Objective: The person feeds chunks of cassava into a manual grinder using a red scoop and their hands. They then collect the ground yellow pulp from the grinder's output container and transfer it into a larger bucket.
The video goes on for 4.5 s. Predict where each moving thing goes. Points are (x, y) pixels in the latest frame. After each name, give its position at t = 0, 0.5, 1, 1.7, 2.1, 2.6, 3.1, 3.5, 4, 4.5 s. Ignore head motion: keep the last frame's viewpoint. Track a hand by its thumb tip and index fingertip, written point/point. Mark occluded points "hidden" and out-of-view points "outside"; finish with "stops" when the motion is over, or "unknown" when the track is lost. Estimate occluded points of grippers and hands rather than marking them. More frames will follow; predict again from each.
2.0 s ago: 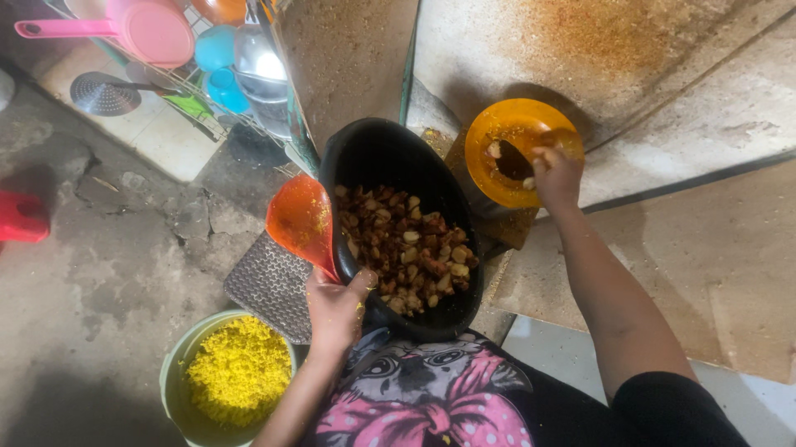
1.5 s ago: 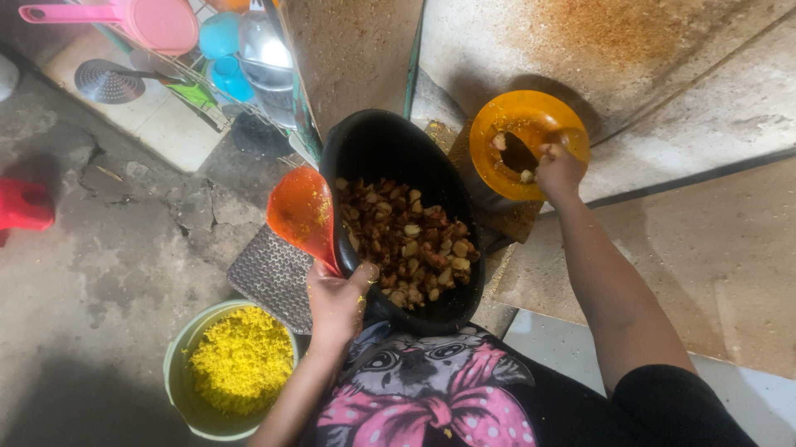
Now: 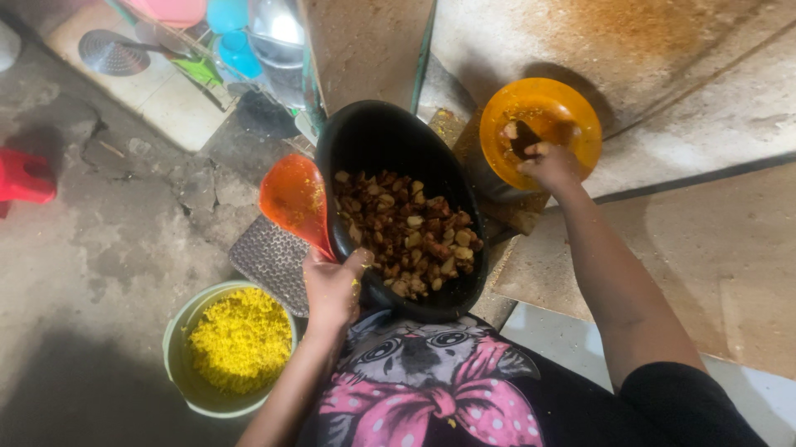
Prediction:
black plastic basin: (403, 211) (353, 223) (295, 240) (290, 257) (270, 255) (258, 273) (266, 240) stops
red plastic scoop: (297, 202) (269, 233) (227, 282) (213, 302) (192, 323) (145, 341) (192, 266) (400, 188) (434, 169) (305, 214)
orange funnel plate with a hole: (540, 134) (540, 134) (540, 134) (582, 145) (375, 203) (266, 251) stops
orange plastic plate: hidden hidden hidden hidden hidden hidden hidden outside (539, 195) (378, 243)
left hand: (366, 254)/(351, 238) (346, 264)/(329, 256) (278, 285)/(262, 273) (244, 301)/(224, 314) (221, 316)/(213, 320) (182, 347)/(158, 351) (243, 277)/(243, 269) (427, 235)/(432, 224) (446, 214)/(450, 206) (337, 252)/(347, 249)
right hand: (517, 167)/(526, 151) (517, 118)/(524, 109) (477, 168)/(473, 163) (528, 185)/(569, 142) (388, 306)/(374, 255) (472, 258)/(466, 254) (431, 261)/(426, 256) outside (524, 256)/(516, 229) (501, 181)/(513, 187)

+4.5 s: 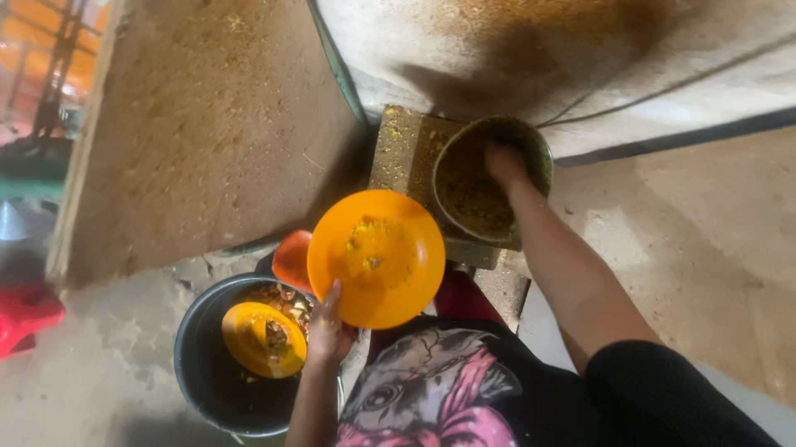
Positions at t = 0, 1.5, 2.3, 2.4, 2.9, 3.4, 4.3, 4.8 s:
red plastic scoop: (292, 260) (301, 291) (312, 201) (335, 182) (339, 197) (283, 257) (288, 293) (296, 239)
orange plastic plate: (376, 258) (386, 271) (401, 199) (421, 190) (428, 197) (381, 228) (380, 257) (392, 227)
clump of yellow pulp: hidden hidden (505, 122) (494, 122) (419, 207) (379, 238) (377, 266) (389, 235)
left hand: (337, 286)/(347, 274) (350, 312)/(358, 296) (360, 228)/(359, 207) (379, 210)/(378, 197) (374, 213)/(385, 197) (323, 265)/(336, 240) (323, 298)/(340, 270) (333, 254)/(347, 232)
right hand: (483, 137)/(498, 136) (446, 174)/(443, 199) (520, 68)/(480, 102) (512, 78)/(472, 98) (448, 193)/(449, 155) (469, 177)/(478, 190) (462, 175)/(450, 195) (508, 115)/(480, 133)

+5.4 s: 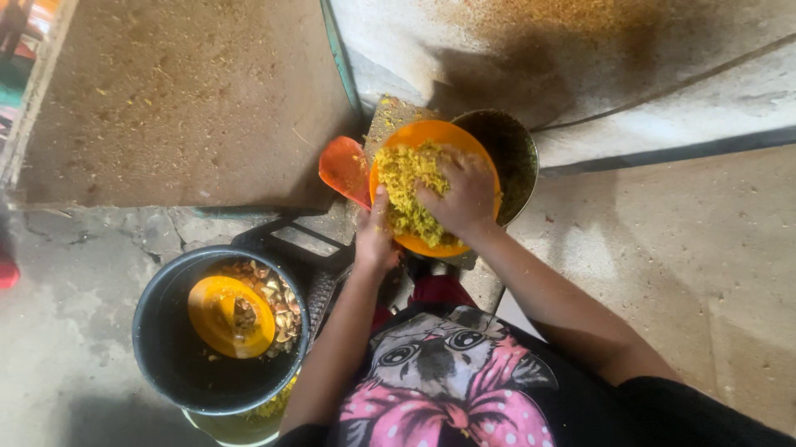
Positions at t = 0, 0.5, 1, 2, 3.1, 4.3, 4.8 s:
red plastic scoop: (345, 171) (303, 196) (227, 306) (227, 315) (362, 168) outside (153, 386)
orange funnel plate with a hole: (231, 317) (231, 317) (231, 317) (231, 317) (231, 317) (273, 276) (530, 124)
orange plastic plate: (434, 189) (404, 204) (328, 280) (327, 277) (453, 181) (245, 407) (264, 348)
clump of yellow pulp: (420, 189) (402, 213) (325, 288) (324, 286) (445, 187) (246, 419) (261, 354)
left hand: (381, 189)/(389, 179) (340, 216)/(361, 205) (269, 312)/(285, 285) (270, 318)/(285, 284) (398, 188)/(407, 173) outside/(199, 439) (205, 396)/(218, 359)
right hand: (417, 185)/(428, 155) (488, 147)/(491, 171) (452, 156)/(463, 171) (431, 198)/(427, 215) (480, 168)/(474, 137) (336, 304)/(303, 290) (496, 163)/(509, 115)

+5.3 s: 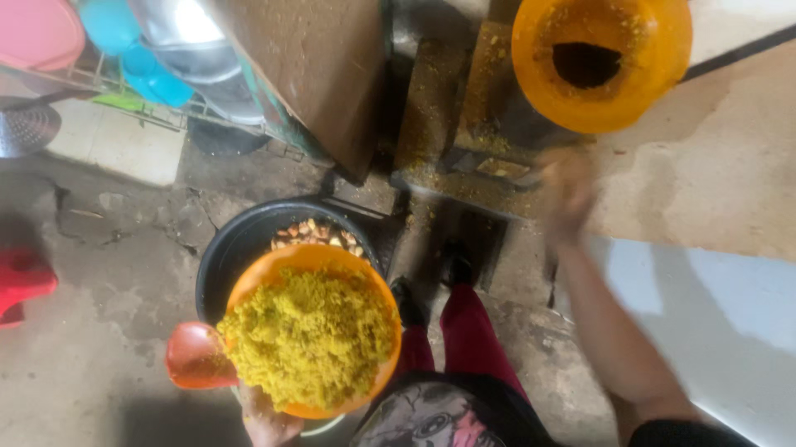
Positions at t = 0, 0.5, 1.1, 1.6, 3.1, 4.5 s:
red plastic scoop: (199, 356) (223, 318) (359, 110) (375, 88) (333, 67) (401, 47)
orange plastic plate: (313, 330) (345, 306) (463, 127) (478, 102) (442, 78) (492, 54)
clump of yellow pulp: (307, 339) (336, 312) (487, 113) (523, 72) (466, 59) (524, 26)
left hand: (256, 377)/(260, 343) (274, 340)/(294, 313) (404, 129)/(410, 118) (418, 106)/(421, 100) (378, 86)/(381, 77) (440, 57)/(442, 53)
right hand: (549, 165)/(545, 160) (493, 185)/(491, 183) (478, 168)/(475, 93) (503, 108)/(508, 56) (535, 105)/(561, 74) (517, 87)/(539, 41)

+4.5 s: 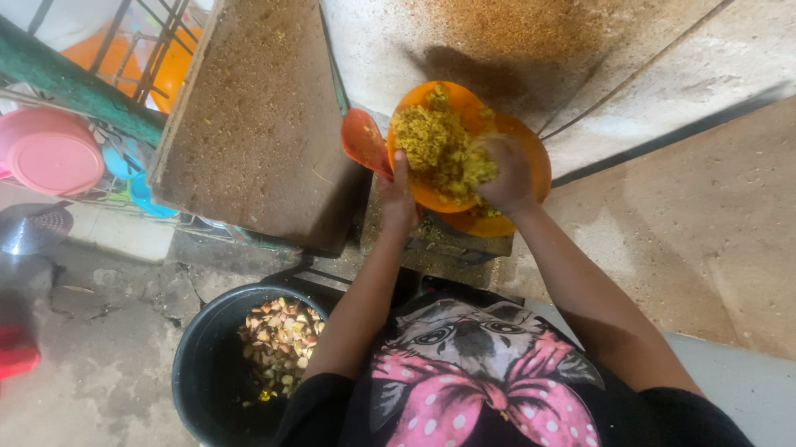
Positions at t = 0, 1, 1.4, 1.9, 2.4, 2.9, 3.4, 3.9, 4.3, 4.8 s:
red plastic scoop: (366, 143) (332, 145) (378, 134) (452, 137) (476, 156) (411, 111) (291, 207) (408, 195) stops
orange plastic plate: (442, 147) (417, 147) (443, 155) (483, 133) (514, 115) outside hidden hidden hidden hidden
clump of yellow pulp: (438, 149) (412, 143) (434, 140) (469, 190) (486, 195) (486, 195) (486, 195) (468, 195) (465, 185) (468, 185)
left hand: (397, 151)/(401, 145) (367, 156)/(374, 156) (406, 154)/(411, 150) (455, 157)/(448, 149) (457, 162)/(469, 135) (435, 138)/(440, 151) (316, 213)/(330, 217) (433, 217)/(430, 209) (433, 216)/(427, 205) (434, 214)/(430, 203)
right hand: (465, 171)/(477, 138) (483, 154)/(487, 152) (420, 165)/(427, 121) (462, 195)/(474, 163) (511, 149)/(540, 130) outside (661, 143)/(667, 127) (451, 178)/(460, 165) (461, 199)/(463, 181) (492, 148)/(496, 141)

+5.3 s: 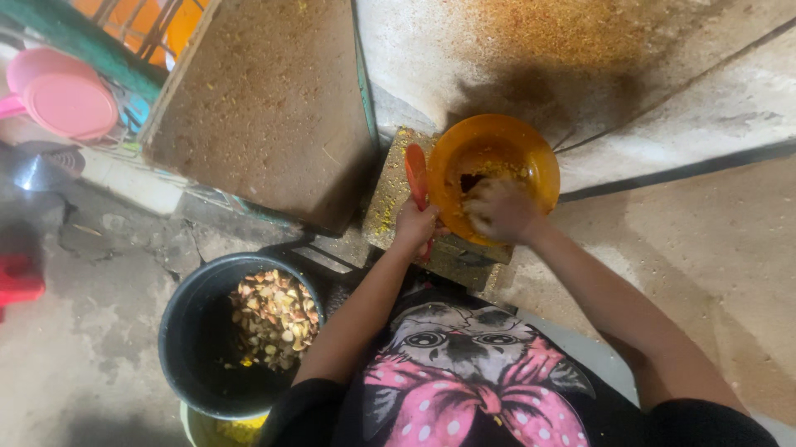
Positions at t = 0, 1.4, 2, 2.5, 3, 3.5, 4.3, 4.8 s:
black plastic basin: (240, 335) (272, 291) (273, 306) (245, 334) stops
red plastic scoop: (417, 175) (265, 328) (251, 371) (232, 416) outside outside outside outside
handful of cassava chunks: hidden hidden (359, 333) (352, 300) (483, 211) (501, 149) (493, 139) (493, 139)
left hand: (439, 204)/(436, 188) (308, 319)/(288, 311) (305, 356)/(280, 347) (254, 396)/(261, 398) outside outside (240, 434)/(239, 438) (257, 441)/outside
right hand: (471, 220)/(467, 210) (360, 331)/(364, 276) (341, 296)/(338, 316) (357, 272)/(327, 287) (506, 188)/(465, 189) (522, 147)/(526, 130) (488, 161)/(527, 115) (486, 181)/(520, 122)

